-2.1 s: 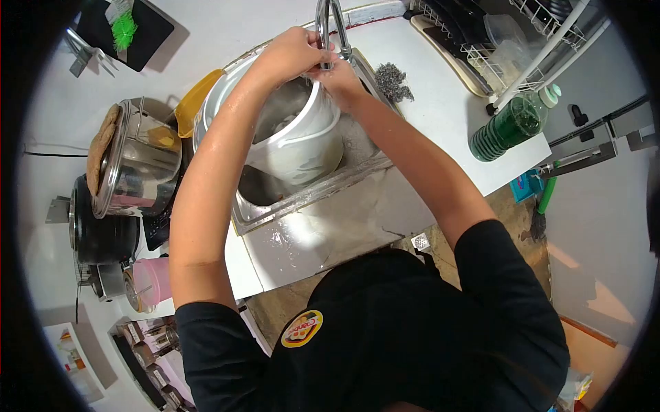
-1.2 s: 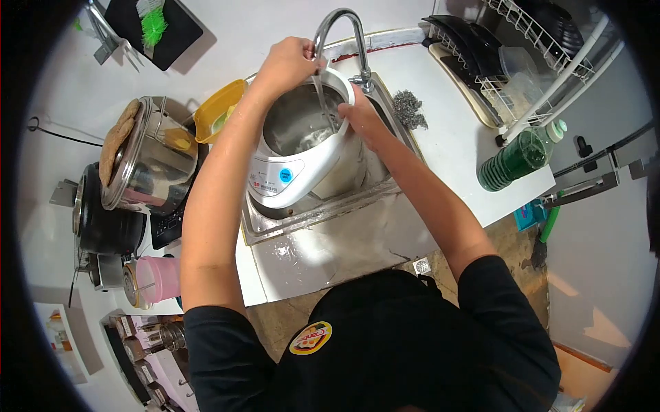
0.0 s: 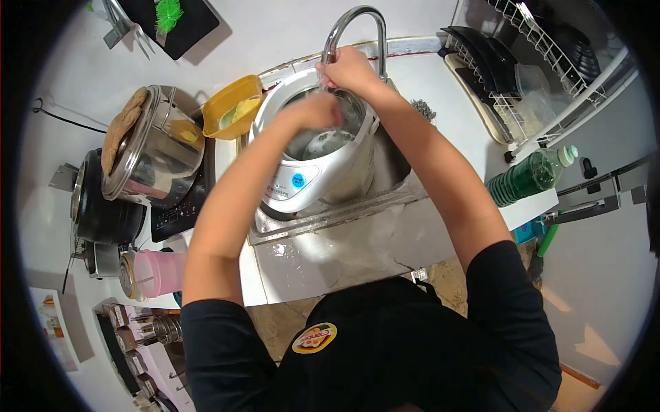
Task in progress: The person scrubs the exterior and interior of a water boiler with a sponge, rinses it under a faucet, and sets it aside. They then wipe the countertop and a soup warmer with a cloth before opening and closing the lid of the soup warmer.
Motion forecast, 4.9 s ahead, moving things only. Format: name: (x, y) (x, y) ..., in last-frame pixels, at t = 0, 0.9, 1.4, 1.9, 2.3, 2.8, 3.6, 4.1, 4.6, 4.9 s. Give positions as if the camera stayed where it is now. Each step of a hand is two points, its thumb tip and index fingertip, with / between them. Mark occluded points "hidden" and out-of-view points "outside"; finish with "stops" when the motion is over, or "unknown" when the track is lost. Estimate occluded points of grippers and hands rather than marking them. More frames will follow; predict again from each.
left hand: (337, 117)/(336, 121) (356, 123)/(359, 128) (336, 108)/(337, 116) (322, 109)/(327, 105) (320, 141)/(319, 143) (317, 135)/(307, 148) (332, 144)/(345, 114) (333, 140)/(337, 136) (310, 140)/(309, 140) (350, 110)/(347, 100)
right hand: (314, 65)/(325, 74) (280, 114)/(278, 117) (318, 93)/(312, 98) (373, 89)/(364, 81) (369, 120)/(366, 107) (363, 57)/(349, 54) (380, 78)/(359, 93) (307, 78)/(315, 73) (307, 42)/(318, 73) (326, 42)/(326, 77)

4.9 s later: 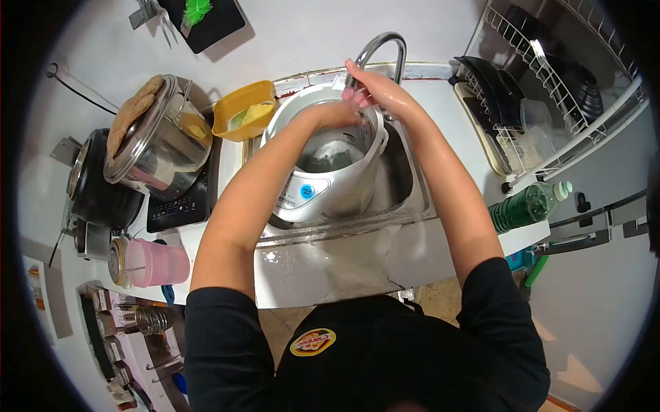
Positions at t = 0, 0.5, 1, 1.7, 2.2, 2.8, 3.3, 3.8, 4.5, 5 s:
white electric water boiler: (328, 154) (326, 154) (326, 154) (327, 153) (312, 155) (281, 184) (257, 195) (278, 190) (272, 195) (265, 196)
chrome gooseneck faucet: (382, 43) (374, 54) (377, 59) (377, 59) (383, 60) (368, 75) (375, 68) stops
left hand: (361, 129)/(358, 118) (345, 120)/(352, 121) (337, 133)/(338, 134) (324, 149)/(325, 150) (307, 157)/(309, 160) (286, 210)/(284, 214) (286, 211)/(290, 218) (320, 188)/(320, 184) (270, 196)/(282, 181) (310, 160)/(314, 149)
right hand: (349, 60)/(343, 94) (392, 102)/(386, 105) (381, 94)/(376, 90) (371, 131)/(375, 113) (391, 106)/(387, 104) (346, 123)/(385, 96) (266, 170)/(248, 135) (270, 170)/(257, 134) (263, 168)/(246, 134) (260, 163)/(249, 133)

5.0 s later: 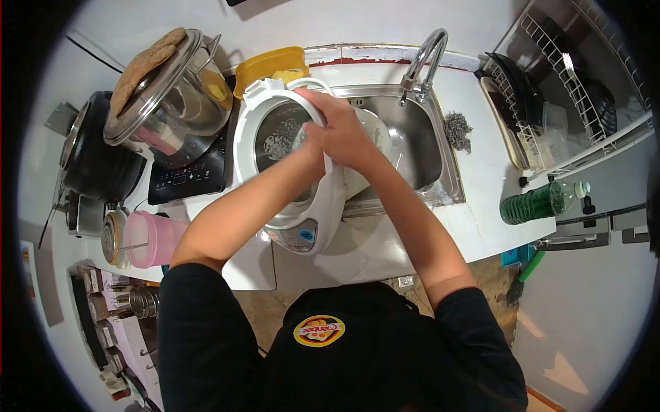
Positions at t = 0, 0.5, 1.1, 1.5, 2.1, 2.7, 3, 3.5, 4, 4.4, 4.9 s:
white electric water boiler: (305, 165) (304, 164) (321, 153) (314, 146) (307, 154) (237, 117) (219, 158) (240, 205) (255, 206) (265, 208) (277, 208)
left hand: (353, 130)/(353, 120) (331, 155)/(338, 141) (223, 181)/(227, 171) (276, 213)/(240, 180) (258, 205)/(243, 181) unknown
right hand: (310, 125)/(300, 91) (311, 125)/(302, 92) (348, 119)/(342, 83) (328, 108)/(325, 72) (370, 109)/(362, 119) (375, 112)/(346, 118) (336, 202)/(299, 217) (307, 261)/(261, 278) (284, 266)/(243, 282) (275, 271)/(245, 294) (278, 279)/(265, 292)

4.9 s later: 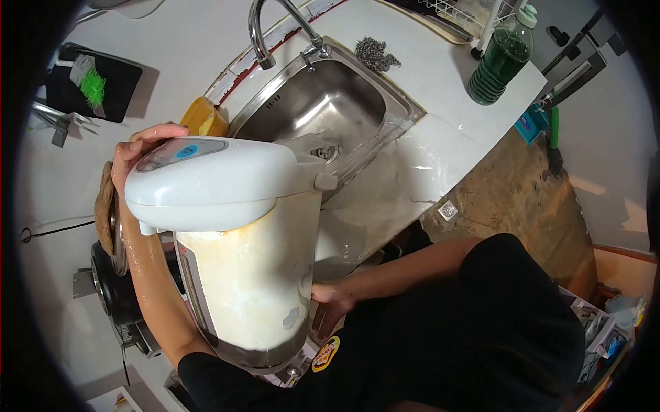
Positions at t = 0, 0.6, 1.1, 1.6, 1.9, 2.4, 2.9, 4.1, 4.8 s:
white electric water boiler: (239, 245) (250, 235) (247, 219) (245, 220) (242, 222) (241, 224) (241, 215) (282, 97) (278, 108)
left hand: (133, 139)/(178, 131) (175, 128)/(212, 128) (182, 120)/(213, 125) (184, 116)/(210, 124) (185, 119)/(208, 127) (184, 122)/(199, 129) (191, 115)/(197, 126) (199, 113)/(210, 112) (274, 90)/(274, 93)
right hand: (294, 295)/(298, 309) (336, 78)/(325, 93) (307, 67)/(308, 70) (301, 44)/(303, 60) (281, 91)/(281, 101) (269, 138)/(288, 152) (287, 177)/(281, 167) (332, 125)/(342, 95) (305, 122)/(302, 113)

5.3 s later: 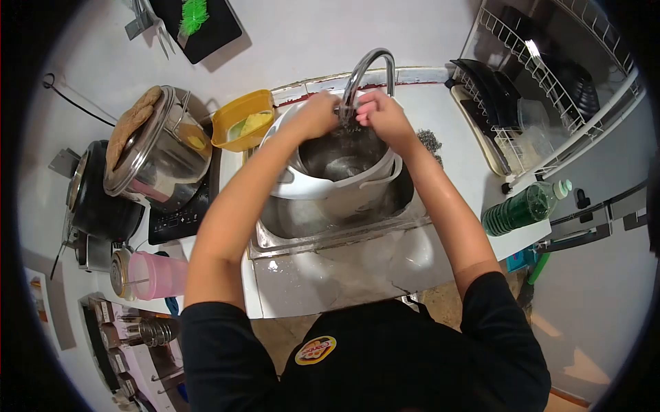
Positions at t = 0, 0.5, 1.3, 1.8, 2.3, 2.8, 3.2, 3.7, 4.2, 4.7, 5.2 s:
white electric water boiler: (335, 160) (334, 167) (335, 163) (335, 163) (335, 163) (335, 164) (338, 163) (331, 163) (313, 177) (290, 197) (275, 199)
left hand: (337, 117)/(340, 107) (366, 142)/(372, 132) (337, 127)/(345, 131) (361, 136)/(364, 138) (329, 139)/(329, 145) (340, 126)/(339, 116) (343, 120)/(351, 118) (336, 130)/(345, 125) (305, 194)/(308, 187) (288, 231)/(284, 225) (301, 224)/(293, 226)
right hand: (368, 110)/(359, 103) (333, 91)/(333, 99) (354, 111)/(348, 111) (338, 109)/(347, 113) (328, 103)/(324, 110) (341, 96)/(344, 102) (357, 112)/(348, 112) (385, 121)/(386, 107) (375, 161)/(375, 139) (344, 198)/(341, 170) (300, 210)/(288, 177)

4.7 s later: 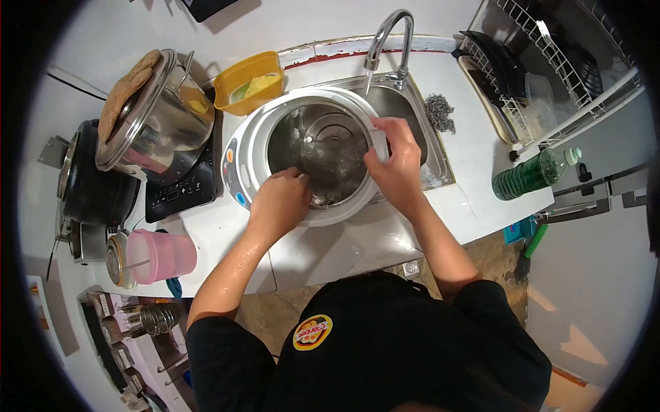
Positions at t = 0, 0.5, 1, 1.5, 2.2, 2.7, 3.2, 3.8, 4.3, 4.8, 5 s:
white electric water boiler: (309, 154) (287, 160) (291, 158) (289, 161) (289, 160) (289, 160) (308, 129) (326, 116) (320, 114) (307, 144) (305, 144)
left hand: (309, 190)/(303, 185) (313, 187)/(303, 191) (355, 137)/(356, 130) (293, 162)/(297, 147) (348, 117)/(357, 114) (329, 159)/(328, 155) (306, 99)/(306, 91) (395, 113)/(371, 106) (358, 69)/(358, 78) (340, 126)/(318, 99) (340, 130)/(325, 103)
right hand: (375, 150)/(374, 121) (329, 163)/(319, 126) (338, 161)/(330, 125) (336, 161)/(328, 126) (344, 160)/(335, 124) (338, 160)/(329, 125) (348, 101)/(344, 71) (388, 97)/(390, 82) (362, 80)/(361, 65) (314, 66)/(306, 36) (281, 113)/(254, 82)

